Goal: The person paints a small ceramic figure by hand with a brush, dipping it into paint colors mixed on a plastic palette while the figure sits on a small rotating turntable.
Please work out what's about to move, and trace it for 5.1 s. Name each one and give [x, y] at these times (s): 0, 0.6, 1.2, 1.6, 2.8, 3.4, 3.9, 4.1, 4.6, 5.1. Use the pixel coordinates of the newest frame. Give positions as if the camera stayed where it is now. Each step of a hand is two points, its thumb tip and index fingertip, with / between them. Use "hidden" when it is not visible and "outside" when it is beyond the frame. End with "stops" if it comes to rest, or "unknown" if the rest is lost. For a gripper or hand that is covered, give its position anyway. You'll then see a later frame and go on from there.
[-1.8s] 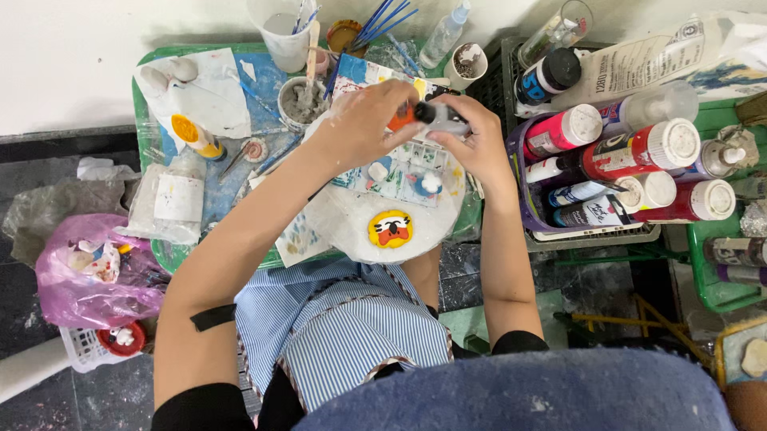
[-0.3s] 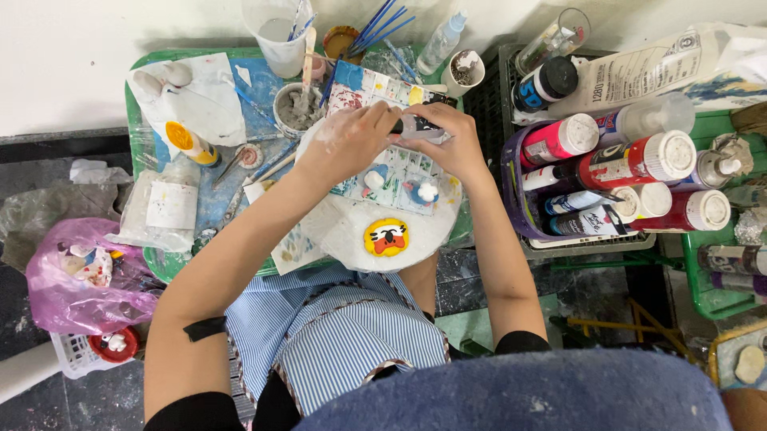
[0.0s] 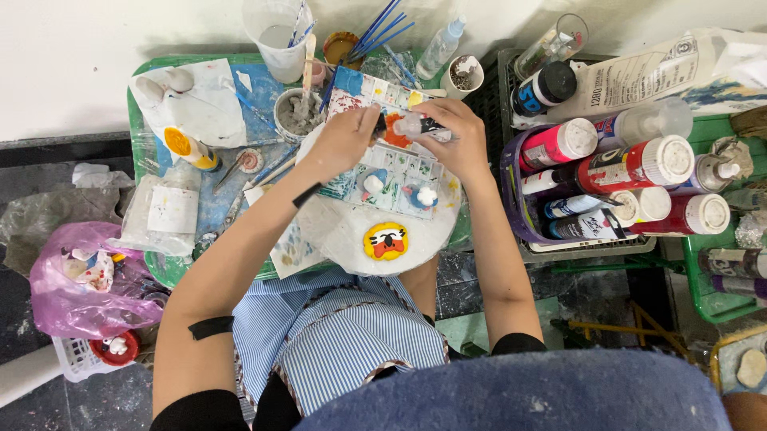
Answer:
small clear squeeze bottle: [423, 127] [418, 133] [413, 134] [411, 135] [411, 135] [407, 138] stops
black bottle cap: [379, 123] [302, 188] [322, 189] [327, 196] stops
left hand: [378, 110]/[373, 138] [308, 201]/[293, 179] [327, 201]/[315, 181] [332, 207]/[320, 186] stops
right hand: [415, 141]/[418, 109] [415, 144]/[409, 118] [412, 143]/[403, 120] [412, 142]/[400, 120] [412, 145]/[399, 120] [403, 153]/[394, 125] [409, 147]/[396, 122] [409, 147]/[397, 121] [401, 151]/[394, 123] [400, 155]/[400, 124]

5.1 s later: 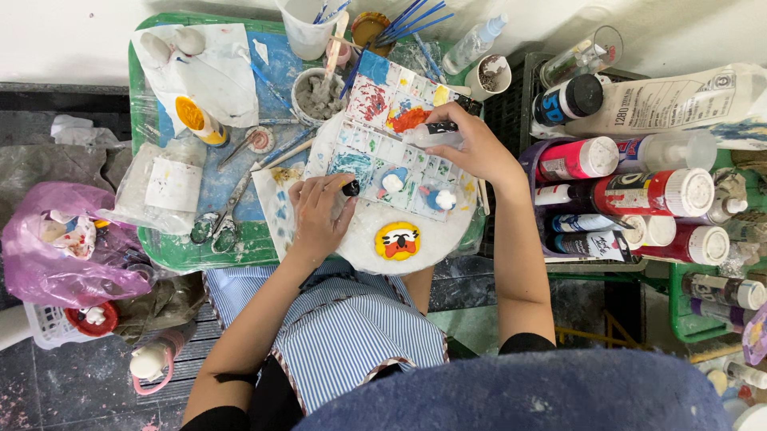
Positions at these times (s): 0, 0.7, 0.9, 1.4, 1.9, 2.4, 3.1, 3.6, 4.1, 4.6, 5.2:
small clear squeeze bottle: [435, 133] [432, 134] [432, 135] [455, 145] [439, 163] [397, 180] [353, 207] [439, 241] [492, 262] [459, 240] [455, 235]
black bottle cap: [351, 188] [350, 187] [350, 187] [392, 169] [409, 156] [365, 170] [322, 203] [417, 228] [494, 249] [451, 229] [441, 222]
left hand: [354, 202]/[346, 178] [354, 201]/[346, 176] [353, 201]/[346, 177] [396, 184]/[387, 159] [407, 175]/[410, 143] [365, 170]/[367, 166] [310, 219]/[320, 185] [421, 271]/[445, 234] [500, 259]/[495, 248] [444, 238]/[459, 215] [442, 236]/[442, 210]
right hand: [428, 153]/[432, 122] [432, 143]/[423, 124] [438, 134]/[428, 126] [478, 123]/[447, 138] [452, 147]/[439, 155] [408, 178]/[408, 162] [370, 184]/[357, 202] [455, 224]/[434, 229] [520, 254]/[494, 256] [479, 229]/[462, 233] [473, 218]/[451, 226]

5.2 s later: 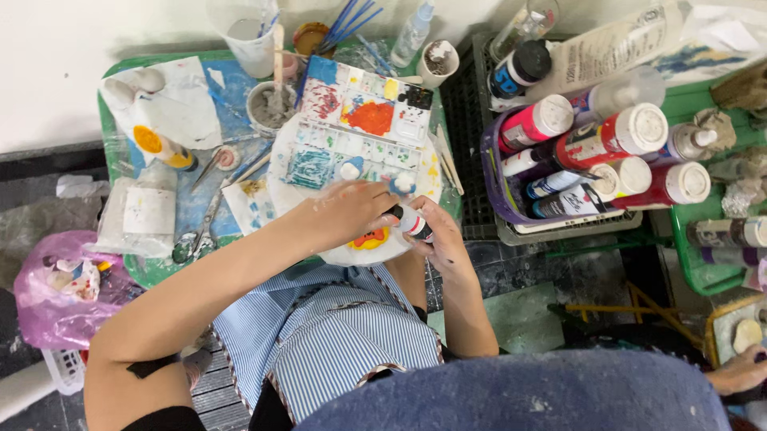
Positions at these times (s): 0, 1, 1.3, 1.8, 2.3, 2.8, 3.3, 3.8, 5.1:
small clear squeeze bottle: [413, 224] [529, 159] stops
blue-handled paintbrush: hidden hidden hidden hidden hidden hidden [348, 13] outside [409, 30]
left hand: [396, 225]/[395, 201] [484, 170]/[474, 162] [397, 156]/[405, 152] [289, 215]/[284, 206] [284, 229]/[279, 217] [270, 216]/[265, 206] [258, 212]/[254, 202] [260, 211]/[254, 201] [259, 216]/[255, 208]
right hand: [430, 205]/[411, 216] [519, 274]/[510, 268] [504, 274]/[508, 275] [455, 84]/[473, 60] [406, 25]/[409, 14] [335, 127]/[324, 122] [338, 7]/[338, 9] outside [447, 19]/[450, 25]

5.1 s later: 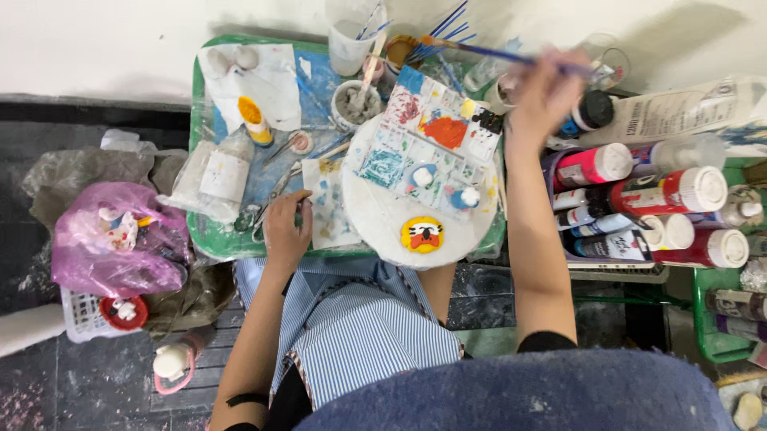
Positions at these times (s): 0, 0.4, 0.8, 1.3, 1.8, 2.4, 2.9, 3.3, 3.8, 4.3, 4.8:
blue-handled paintbrush: [503, 55] [433, 253] [396, 279] [352, 276] [371, 269] [444, 265] [528, 159] [511, 143] [513, 146] [530, 238] [501, 253]
paint-stained paper tissue: [330, 204] [330, 204] [319, 225] [318, 222] [319, 219] [327, 215] stops
left hand: [307, 203]/[306, 195] [322, 266]/[317, 246] [302, 257]/[299, 248] [302, 234]/[296, 226] [320, 252]/[315, 241] [323, 249]/[317, 236] [342, 225]/[331, 199] [339, 224]/[325, 198] [339, 224]/[323, 198] [340, 223]/[326, 200] [339, 216]/[324, 198]
right hand: [545, 52]/[545, 59] [459, 276]/[456, 263] [404, 291]/[410, 284] [358, 293]/[356, 285] [378, 274]/[379, 271] [458, 279]/[458, 271] [533, 156]/[535, 157] [507, 136]/[511, 138] [517, 138]/[518, 140] [556, 236]/[547, 237] [509, 250]/[508, 249]

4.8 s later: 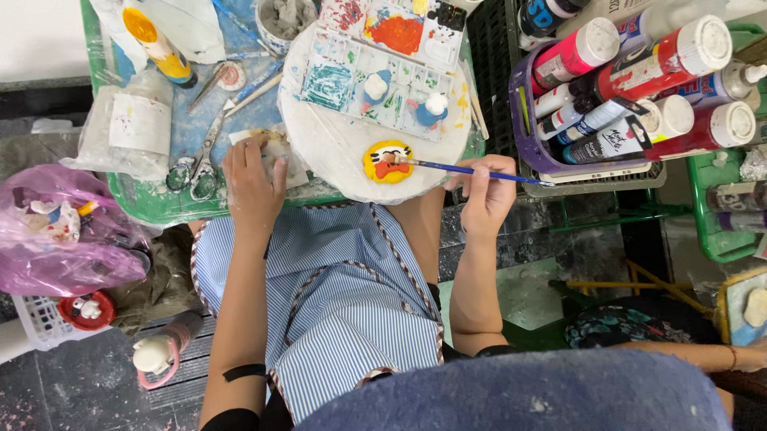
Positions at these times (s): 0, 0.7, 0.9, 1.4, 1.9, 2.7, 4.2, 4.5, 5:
blue-handled paintbrush: [472, 171] [468, 169] [461, 168] [479, 164] [483, 167] [490, 193] [499, 199] [517, 186] [510, 191]
left hand: [285, 160]/[261, 140] [284, 161]/[263, 143] [284, 160]/[263, 144] [283, 159]/[263, 143] [282, 159]/[261, 144] [308, 187]/[319, 161] [311, 200]/[326, 186] [299, 200]/[308, 185] [296, 195]/[292, 175]
right hand: [481, 166]/[480, 165] [472, 166]/[473, 165] [468, 164]/[467, 164] [487, 160]/[487, 158] [490, 162]/[490, 161] [500, 194]/[493, 189] [500, 191]/[495, 187] [547, 186]/[526, 186] [523, 190]/[512, 187]

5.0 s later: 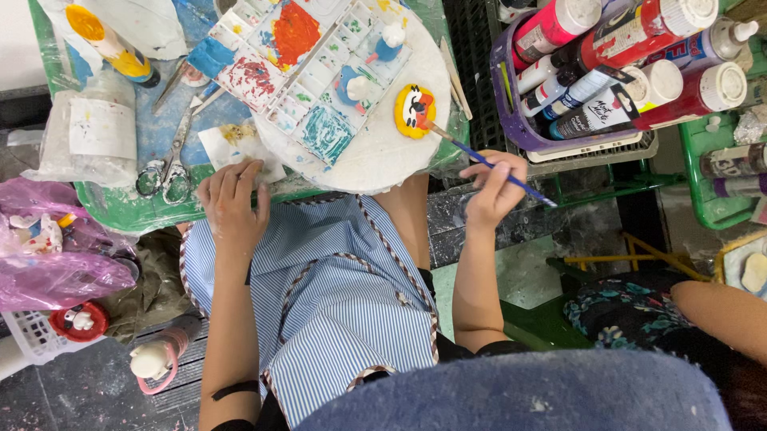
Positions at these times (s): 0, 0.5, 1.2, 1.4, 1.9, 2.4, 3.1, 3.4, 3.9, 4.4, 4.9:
blue-handled paintbrush: [489, 164] [483, 169] [504, 124] [438, 53] [383, 25] [400, 36] [506, 79] [501, 127] [491, 142] [488, 145] [486, 149]
left hand: [264, 184]/[257, 163] [262, 182]/[255, 162] [258, 178]/[249, 157] [244, 161]/[236, 138] [221, 146]/[215, 123] [215, 148]/[209, 128] [217, 152]/[211, 132] stops
right hand: [502, 162]/[491, 160] [495, 168]/[486, 163] [518, 119]/[507, 119] [457, 46]/[447, 47] [377, 19]/[379, 24] [411, 22]/[403, 31] [543, 73]/[535, 75] [516, 126]/[519, 122] [501, 140]/[501, 136] [502, 145]/[500, 139] [497, 148]/[494, 144]

